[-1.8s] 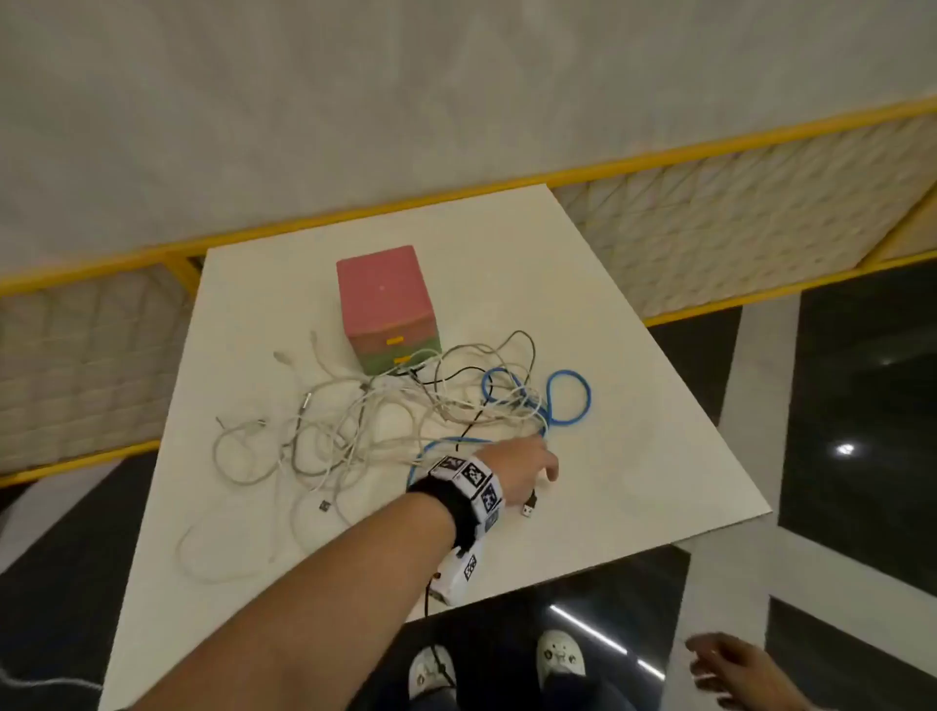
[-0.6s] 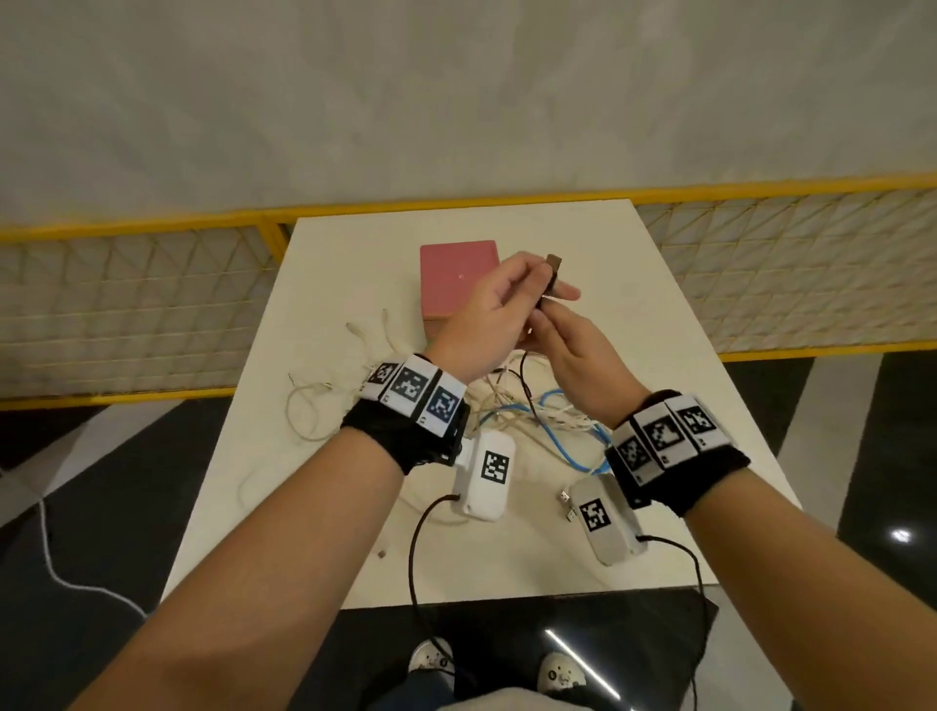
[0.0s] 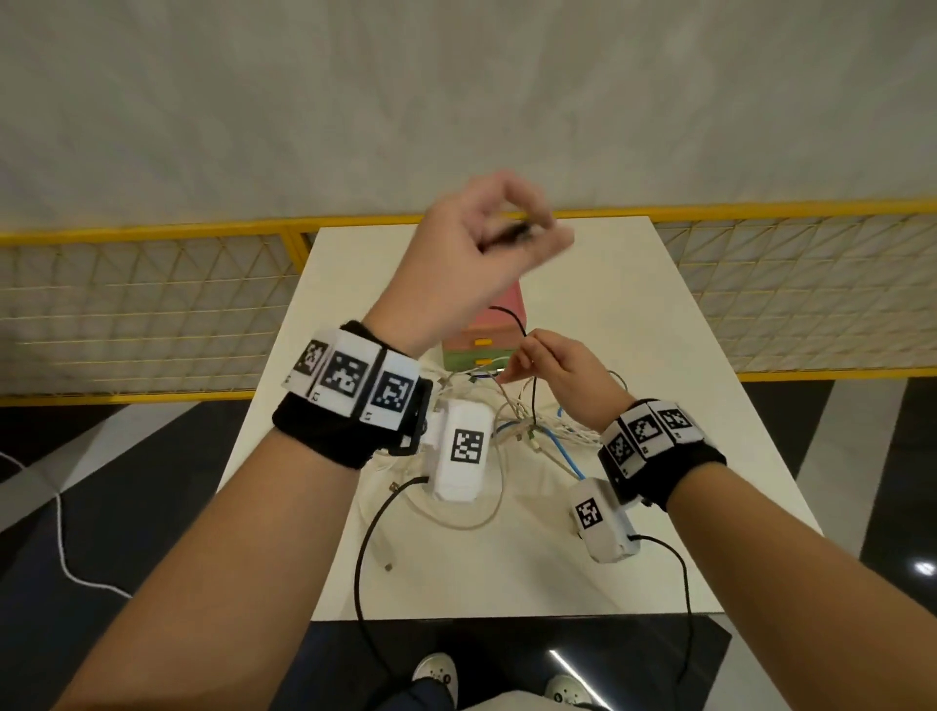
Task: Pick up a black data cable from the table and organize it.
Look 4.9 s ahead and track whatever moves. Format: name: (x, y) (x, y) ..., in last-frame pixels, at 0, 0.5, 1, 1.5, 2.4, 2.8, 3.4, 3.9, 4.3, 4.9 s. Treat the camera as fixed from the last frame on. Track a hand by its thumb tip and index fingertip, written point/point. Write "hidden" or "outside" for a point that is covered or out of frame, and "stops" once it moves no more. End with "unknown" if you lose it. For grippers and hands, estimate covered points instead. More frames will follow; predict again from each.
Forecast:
black data cable: (523, 328) (501, 278) (428, 236) (448, 366) (432, 392) (413, 463) (387, 511) (368, 503) (405, 482) (418, 424)
white data cable: hidden hidden hidden hidden hidden hidden hidden (428, 506) (434, 431) (429, 410)
left hand: (551, 228)/(536, 217) (457, 173)/(455, 225) (507, 305)/(478, 320) (448, 254)/(471, 270) (403, 239)/(398, 235) (426, 325)/(428, 325) (393, 417)/(408, 429) (377, 388)/(399, 407) (433, 370)/(435, 389) (416, 273)/(427, 296)
right hand: (526, 339)/(527, 366) (526, 332)/(523, 360) (533, 315)/(520, 339) (520, 545)/(552, 549) (442, 424)/(423, 453) (416, 538)/(395, 543) (415, 556)/(387, 536) (424, 504)/(407, 506) (436, 408)/(422, 423) (443, 410)/(451, 447)

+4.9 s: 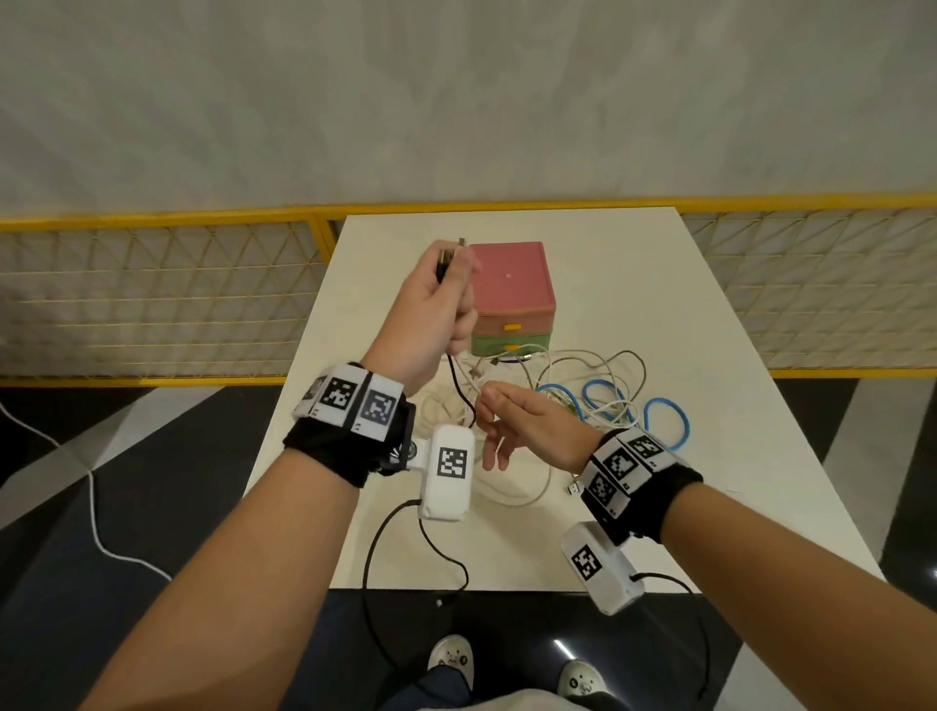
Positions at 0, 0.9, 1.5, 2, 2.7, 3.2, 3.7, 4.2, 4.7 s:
black data cable: (463, 396) (461, 377) hidden hidden (434, 304) (460, 298) (492, 291) (594, 305) (582, 371)
white data cable: (471, 384) (531, 267) (519, 300) (437, 234) (560, 193) (579, 232) (559, 261) (590, 361) (600, 524)
tangle of blue and white cables: (589, 396) (561, 415) (552, 407) (552, 407) (558, 414) (568, 411) (585, 432) stops
left hand: (464, 249)/(475, 272) (515, 244)/(516, 279) (468, 141)/(474, 100) (551, 211)/(523, 267) (459, 132)/(456, 119) (548, 184)/(523, 215) (555, 135)/(539, 128) (597, 152)/(607, 165) (576, 221)/(597, 215)
right hand: (482, 386)/(491, 421) (544, 281)/(538, 299) (548, 331)/(561, 366) (557, 315)/(555, 345) (599, 314)/(590, 338) (607, 290)/(600, 308) (581, 301)/(580, 307) (578, 334)/(540, 348) (580, 382)/(550, 410)

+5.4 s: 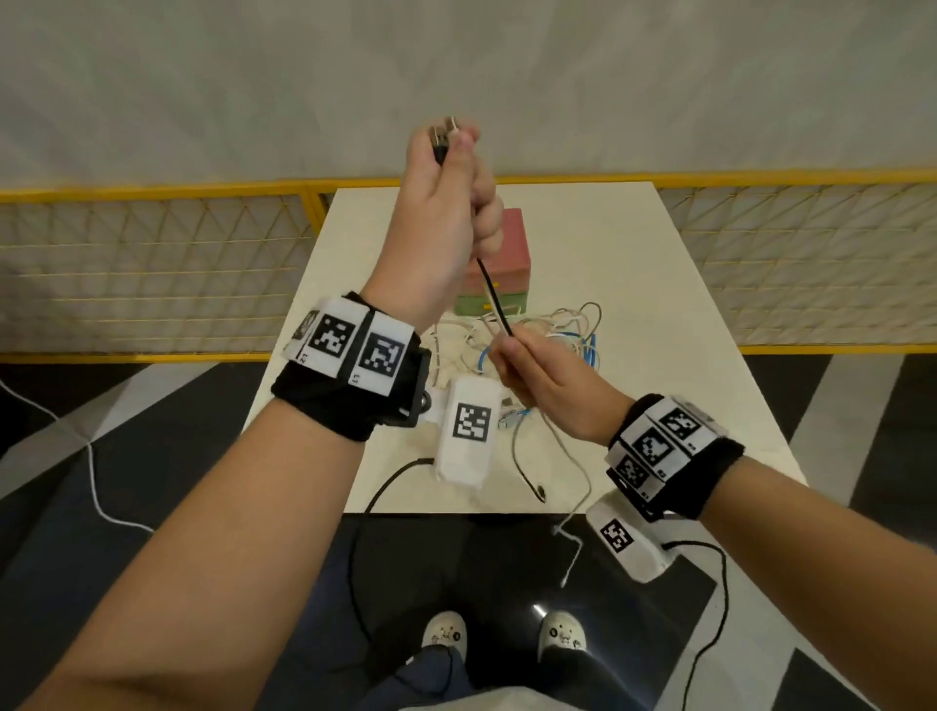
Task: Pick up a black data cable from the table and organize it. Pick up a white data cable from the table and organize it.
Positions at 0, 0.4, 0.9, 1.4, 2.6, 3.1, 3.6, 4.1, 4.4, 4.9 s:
black data cable: (498, 308) (489, 348) (446, 344) (437, 369) (446, 373) (480, 377) (463, 318) (449, 294) (451, 311) (441, 285)
white data cable: (548, 425) (469, 380) (478, 450) (428, 392) (435, 390) (464, 385) (450, 351) (422, 316) (418, 324) (411, 315)
white data cable: hidden hidden hidden hidden (524, 370) (511, 296) (481, 300) (475, 294) (490, 221) (479, 182)
tangle of blue and white cables: (556, 337) (556, 337) (556, 337) (556, 337) (556, 337) (556, 337) (556, 337) (526, 346) (519, 332) (515, 322)
left hand: (458, 138)/(480, 148) (459, 185)/(478, 212) (394, 136)/(413, 154) (474, 263)/(479, 274) (453, 250)/(470, 275) (495, 273)/(504, 294) (438, 219)/(461, 228) (422, 162)/(428, 154) (443, 166)/(477, 181) (435, 128)/(442, 163)
right hand: (504, 335)/(506, 372) (472, 386)/(462, 364) (455, 393)/(461, 419) (515, 387)/(492, 390) (517, 379)/(520, 375) (520, 307)/(511, 326) (509, 331)/(513, 359) (519, 330)/(528, 356) (500, 225)/(518, 250) (499, 215)/(503, 254)

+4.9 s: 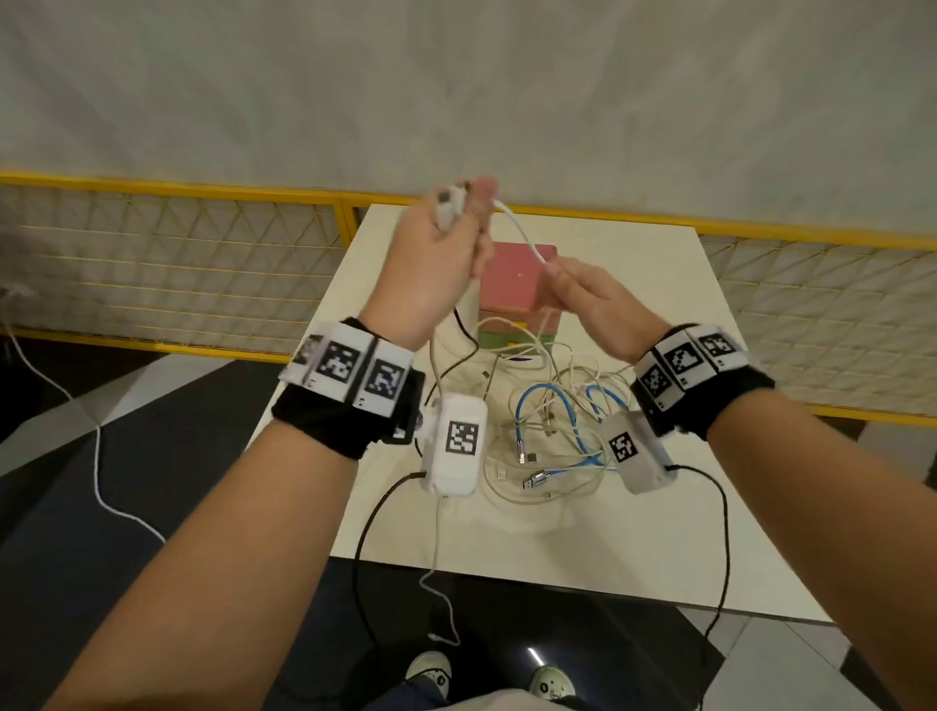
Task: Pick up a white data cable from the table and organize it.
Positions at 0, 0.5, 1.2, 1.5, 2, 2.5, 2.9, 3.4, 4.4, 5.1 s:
black data cable: (471, 344) (497, 381) (437, 291) (499, 378) (424, 428) (439, 309) (436, 317) (427, 343) (491, 530) (518, 412)
white data cable: (435, 374) (404, 498) (419, 368) (404, 502) (423, 492) (415, 480) (411, 480) (401, 510) (508, 558) (466, 548)
white data cable: (524, 235) (513, 277) (504, 209) (391, 144) (543, 253) (516, 235) (523, 203) (495, 376) (522, 542) (522, 527)
left hand: (483, 178)/(487, 216) (485, 182)/(487, 134) (427, 105)/(438, 164) (481, 212)/(490, 136) (543, 219)/(526, 260) (471, 151)/(463, 201) (472, 167)/(470, 217) (444, 172)/(468, 209) (518, 277)/(533, 298) (501, 292)/(551, 265)
right hand: (541, 269)/(539, 308) (527, 277)/(550, 311) (555, 288)/(530, 313) (536, 281)/(539, 316) (548, 260)/(539, 294) (561, 316)/(553, 322) (563, 267)/(568, 228) (498, 409)/(488, 406) (499, 378)/(483, 394) (513, 360)/(484, 390)

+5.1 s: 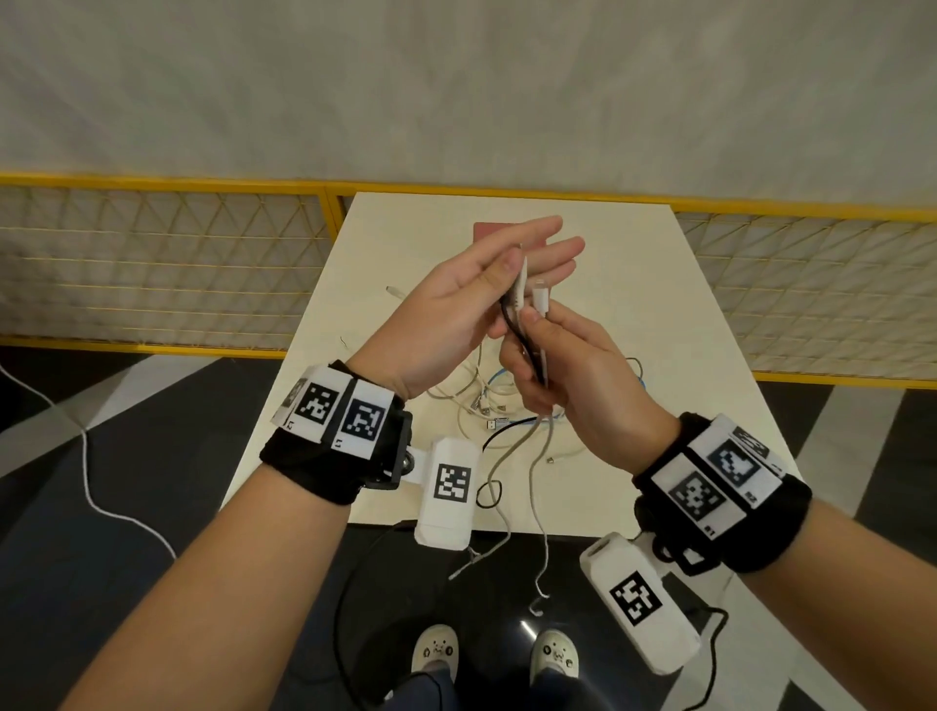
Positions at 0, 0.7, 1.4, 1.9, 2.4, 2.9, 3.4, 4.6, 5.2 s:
black data cable: (530, 355) (466, 385) (513, 417) (488, 332) (482, 365) (444, 380) (470, 405) (472, 315) (448, 351)
white data cable: (490, 476) (449, 411) (506, 486) (517, 438) (498, 448) (472, 443) (465, 429) (480, 357) (453, 480)
white data cable: (539, 454) (526, 419) (526, 442) (521, 446) (499, 456) (489, 436) (479, 428) (488, 357) (459, 493)
white data cable: hidden hidden hidden hidden hidden (576, 448) (547, 428) (507, 303) (515, 257)
tangle of blue and white cables: (498, 399) (498, 399) (498, 399) (498, 399) (498, 399) (498, 399) (498, 399) (498, 399) (551, 348)
left hand: (511, 246)/(553, 222) (547, 255)/(543, 284) (562, 242)/(550, 268) (452, 172)/(465, 234) (493, 230)/(493, 290) (429, 220)/(432, 270) (485, 293)/(484, 343) (448, 189)/(467, 243) (512, 220)/(524, 259)
right hand: (523, 308)/(498, 337) (520, 300)/(499, 337) (493, 305)/(507, 347) (496, 358)/(501, 392) (471, 413)/(462, 382) (506, 500)/(486, 485) (567, 452)/(567, 440) (528, 355)/(532, 383) (528, 260)/(546, 291)

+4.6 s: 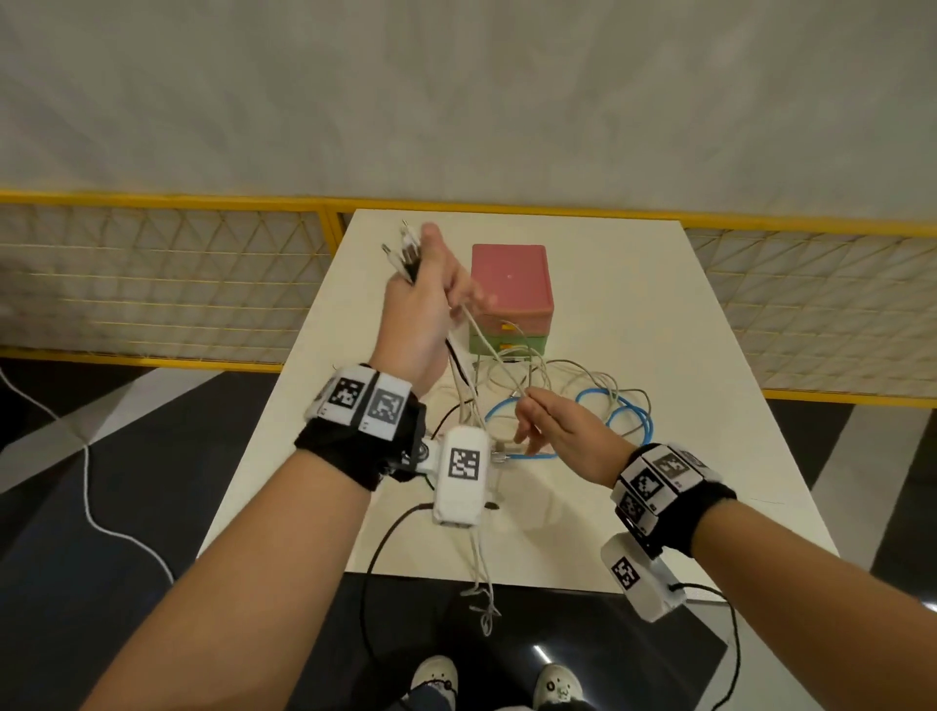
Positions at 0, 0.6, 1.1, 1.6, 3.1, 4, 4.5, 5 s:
black data cable: (457, 364) (430, 403) (409, 345) (427, 384) (413, 459) (409, 378) (484, 424) (478, 417)
white data cable: (466, 410) (433, 552) (426, 519) (419, 531) (427, 518) (415, 550) (492, 452) (502, 514)
white data cable: (474, 410) (439, 567) (431, 534) (427, 549) (434, 539) (423, 565) (498, 452) (521, 523)
white data cable: (495, 352) (503, 304) (494, 250) (528, 289) (535, 235) (503, 504) (527, 522) (528, 526)
tangle of blue and white cables: (564, 403) (541, 413) (550, 413) (550, 407) (554, 409) (538, 430) stops
left hand: (431, 226)/(451, 287) (500, 261)/(515, 302) (407, 176)/(439, 205) (481, 233)/(494, 226) (507, 195)/(502, 246) (454, 199)/(487, 268) (558, 269)/(603, 323) (495, 233)/(499, 332)
right hand: (523, 398)/(527, 428) (520, 301)/(541, 333) (562, 339)/(571, 372) (543, 291)/(534, 289) (543, 276)/(545, 284) (583, 507)/(569, 504) (509, 367)/(489, 381) (483, 394)/(487, 424)

